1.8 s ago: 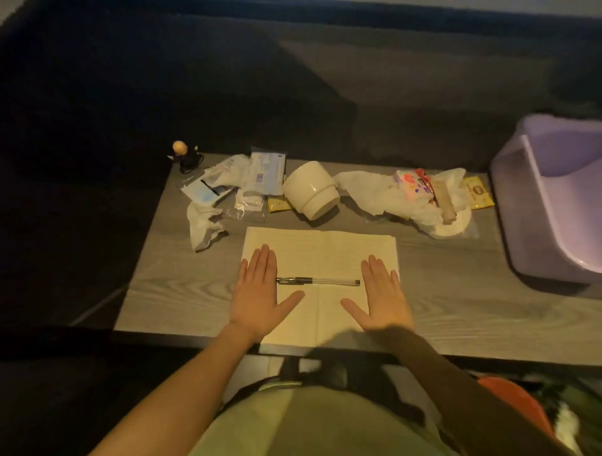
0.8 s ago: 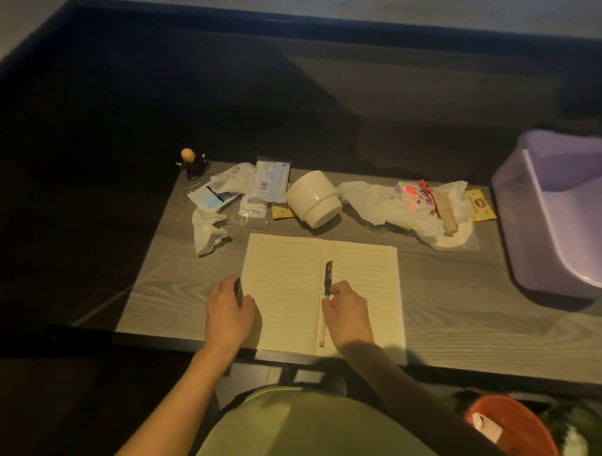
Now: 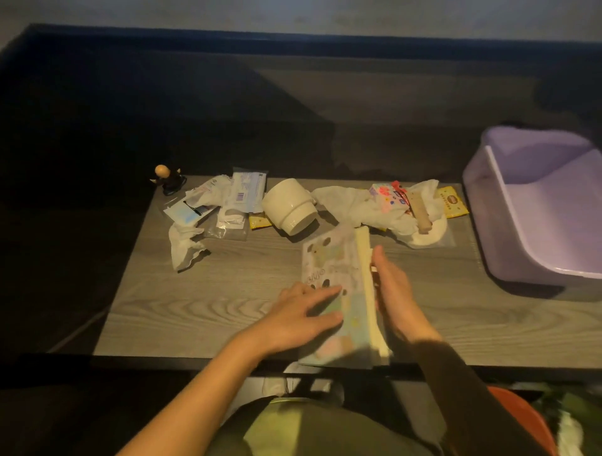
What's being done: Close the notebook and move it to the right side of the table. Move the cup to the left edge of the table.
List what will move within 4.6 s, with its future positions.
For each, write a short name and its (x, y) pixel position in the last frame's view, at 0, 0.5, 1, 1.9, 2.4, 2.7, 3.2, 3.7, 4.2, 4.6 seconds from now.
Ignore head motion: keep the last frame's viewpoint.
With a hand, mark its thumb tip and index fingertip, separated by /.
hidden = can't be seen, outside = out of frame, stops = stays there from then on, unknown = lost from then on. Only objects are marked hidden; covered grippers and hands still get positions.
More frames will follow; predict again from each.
notebook with cartoon dog cover: (340, 297) (344, 308) (439, 311) (405, 269) stops
white cup with handle: (290, 207) (290, 207) (290, 207) (282, 206) (285, 214) (271, 251) (176, 323) (155, 309) stops
crumpled white tissue wad: (186, 245) (186, 245) (186, 245) (186, 245) (186, 245) (186, 245) (186, 245) (186, 245) (186, 245) (168, 213)
left hand: (342, 312)/(344, 283) (324, 293)/(324, 285) (411, 311)/(415, 300) (256, 203)/(253, 195) (264, 208)/(271, 205) (239, 217)/(239, 219) (150, 282)/(156, 282) (108, 294)/(118, 303) (71, 251)/(69, 242) (142, 188)/(152, 179)
right hand: (368, 252)/(350, 262) (369, 300)/(370, 295) (463, 302)/(464, 294) (281, 189)/(290, 169) (275, 221)/(281, 198) (265, 275)/(275, 257) (187, 347)/(186, 324) (180, 310)/(157, 291) (185, 263)/(167, 243) (174, 213)/(162, 201)

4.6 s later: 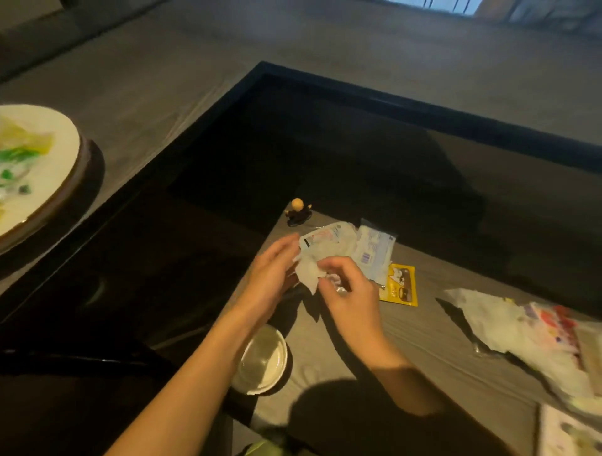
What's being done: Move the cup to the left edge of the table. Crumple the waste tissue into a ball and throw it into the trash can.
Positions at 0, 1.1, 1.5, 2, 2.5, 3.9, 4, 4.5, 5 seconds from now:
crumpled white tissue wad: (310, 270) (309, 266) (342, 293) (413, 323) (489, 348) (553, 388) (562, 398) (477, 371) (459, 361)
wooden brush with red label: (585, 348) (585, 348) (585, 348) (585, 348) (585, 348) (585, 348) (585, 348) (585, 348) (572, 372)
left hand: (298, 239)/(309, 232) (307, 264)/(320, 245) (354, 282)/(355, 286) (415, 315)/(433, 303) (484, 344)/(508, 350) (545, 350)/(566, 376) (559, 350)/(593, 389) (490, 365)/(499, 357) (473, 357)/(484, 341)
right hand: (318, 276)/(315, 263) (348, 250)/(341, 238) (320, 305)/(312, 290) (470, 326)/(479, 289) (529, 360)/(510, 339) outside (591, 414)/(572, 397) (576, 412)/(557, 390) (566, 395)/(551, 385)

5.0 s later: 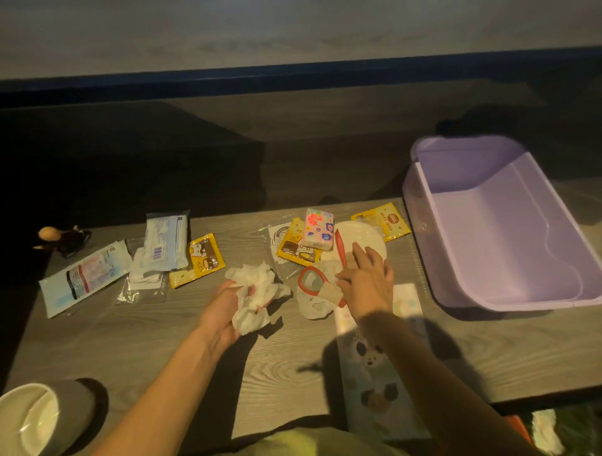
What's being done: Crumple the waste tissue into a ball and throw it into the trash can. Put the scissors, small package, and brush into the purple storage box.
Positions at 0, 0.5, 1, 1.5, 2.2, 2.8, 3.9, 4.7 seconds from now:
crumpled white tissue wad: (255, 297) (277, 292) (251, 303) (311, 346) outside (486, 454) hidden hidden
red-handled scissors: (320, 286) (320, 286) (320, 286) (320, 286) (320, 286) (320, 286) (320, 286) (293, 287)
wooden brush with red label: (342, 254) (353, 264) stops
left hand: (259, 288)/(264, 270) (289, 284)/(293, 260) (251, 271)/(277, 276) (317, 316)/(343, 338) outside (492, 441)/(483, 436) (530, 352)/(555, 342) (245, 280)/(254, 269)
right hand: (338, 275)/(333, 272) (306, 270)/(294, 254) (235, 331)/(249, 287) (309, 364)/(317, 337) outside outside (510, 352)/(499, 339) (298, 294)/(293, 285)

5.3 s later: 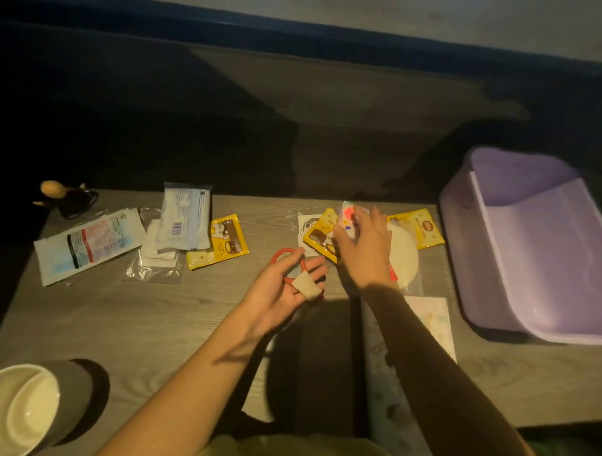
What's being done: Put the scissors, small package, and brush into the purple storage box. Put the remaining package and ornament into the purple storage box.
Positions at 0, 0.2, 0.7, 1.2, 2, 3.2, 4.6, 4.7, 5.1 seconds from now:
red-handled scissors: (296, 273) (301, 271) (318, 302) (317, 303) hidden hidden hidden hidden hidden
pink patterned tissue pack: (351, 220) (348, 222) (300, 280) (304, 277) (294, 257) hidden (533, 298) stops
yellow cartoon sachet: (324, 236) (324, 236) (324, 236) (324, 247) (321, 283) (572, 267) (513, 289) stops
wooden brush with red label: (392, 273) (392, 273) (392, 273) (392, 273) (350, 251) (573, 226) hidden hidden hidden
round white pad in clear wrap: (399, 256) (399, 256) (399, 256) (399, 256) (399, 256) (399, 256) (385, 246) (388, 233) (336, 247)
yellow cartoon sachet: (419, 228) (419, 228) (419, 228) (419, 228) (419, 228) (419, 228) (419, 228) (414, 228) (397, 229)
left hand: (304, 253)/(314, 251) (301, 243)/(315, 252) (319, 258)/(322, 255) (292, 233)/(329, 253) (325, 258)/(339, 259) outside/(539, 222) (340, 225)/(344, 222) (349, 223)/(340, 213) (331, 245)/(333, 229)
right hand: (341, 222)/(358, 203) (338, 227)/(351, 204) (333, 247)/(331, 237) (341, 262)/(327, 249) (347, 263)/(346, 238) (595, 255)/outside (392, 239)/(407, 217) (391, 225)/(408, 206) (397, 221)/(411, 207)

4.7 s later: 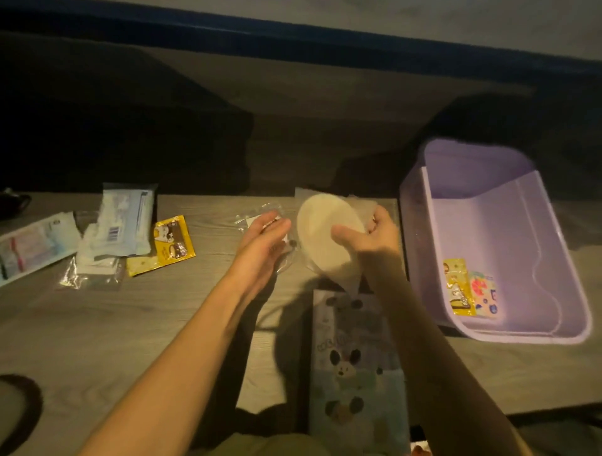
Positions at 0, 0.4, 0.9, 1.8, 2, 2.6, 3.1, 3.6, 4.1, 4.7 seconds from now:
round white pad in clear wrap: (330, 234) (278, 250) (269, 261) (181, 290) (185, 294) (93, 327) (96, 314) (159, 336) (480, 306) (462, 298)
yellow cartoon sachet: (367, 224) (352, 225) (326, 214) (171, 297) (160, 344) (67, 341) (71, 329) (125, 355) (452, 288) hidden
clear packet with round logo: (263, 226) (263, 226) (263, 226) (239, 226) (174, 296) (88, 315) (95, 302) hidden hidden hidden
pale blue wipes pack with barcode: (125, 220) (125, 220) (125, 220) (125, 220) (125, 220) (113, 216) (80, 193) (147, 284) (507, 262) (505, 283)
left hand: (290, 224)/(286, 212) (272, 248)/(276, 230) (248, 238)/(271, 234) (163, 288)/(174, 274) (131, 289)/(182, 278) (65, 318)/(81, 305) (70, 304)/(94, 291) (110, 269)/(169, 260) (505, 222)/(508, 233) (526, 241)/(486, 205)
right hand: (332, 226)/(355, 204) (349, 218)/(365, 203) (319, 221)/(329, 196) (246, 255)/(244, 233) (167, 353)/(156, 310) (91, 258)/(91, 214) (94, 229)/(93, 202) (141, 305)/(142, 278) (514, 284)/(515, 259) (488, 283)/(482, 272)

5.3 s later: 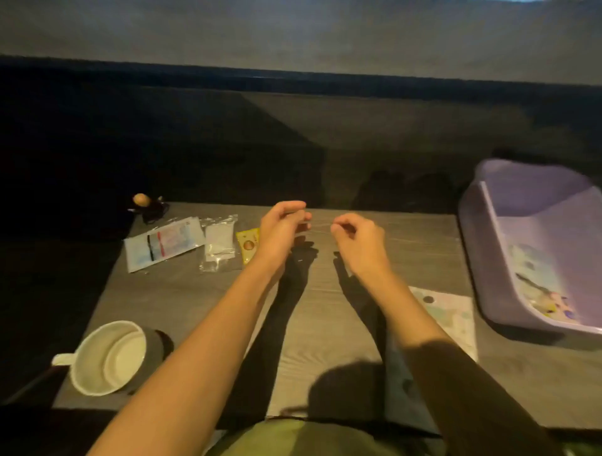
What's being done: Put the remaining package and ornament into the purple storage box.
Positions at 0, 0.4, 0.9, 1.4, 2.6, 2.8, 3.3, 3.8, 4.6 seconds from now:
yellow cartoon sachet: (249, 244) (266, 241) (231, 222) (179, 249) (162, 259) (177, 257) (172, 234) (178, 241) hidden
clear packet with white pad: (219, 243) (219, 243) (219, 243) (218, 239) (142, 265) (159, 261) (162, 279) hidden hidden
flat blue packet with red and black stripes: (165, 244) (165, 244) (165, 244) (165, 244) (207, 232) (209, 210) (153, 250) (166, 257) (155, 256)
small clear packet with white insert: hidden hidden hidden hidden (86, 223) (86, 223) (86, 223) (154, 223) (19, 223)
left hand: (306, 215)/(310, 204) (198, 234)/(203, 221) (195, 206)/(226, 219) (168, 248)/(165, 232) (147, 252)/(146, 240) (161, 247)/(163, 238) (152, 244)/(157, 237) (167, 251)/(163, 239) (146, 238)/(156, 233)
right hand: (333, 225)/(329, 222) (239, 260)/(241, 232) (232, 226)/(223, 213) (217, 261)/(219, 237) (213, 243)/(216, 238) (210, 231)/(209, 229) (186, 229)/(182, 217) (236, 242)/(237, 241) (136, 231)/(140, 237)

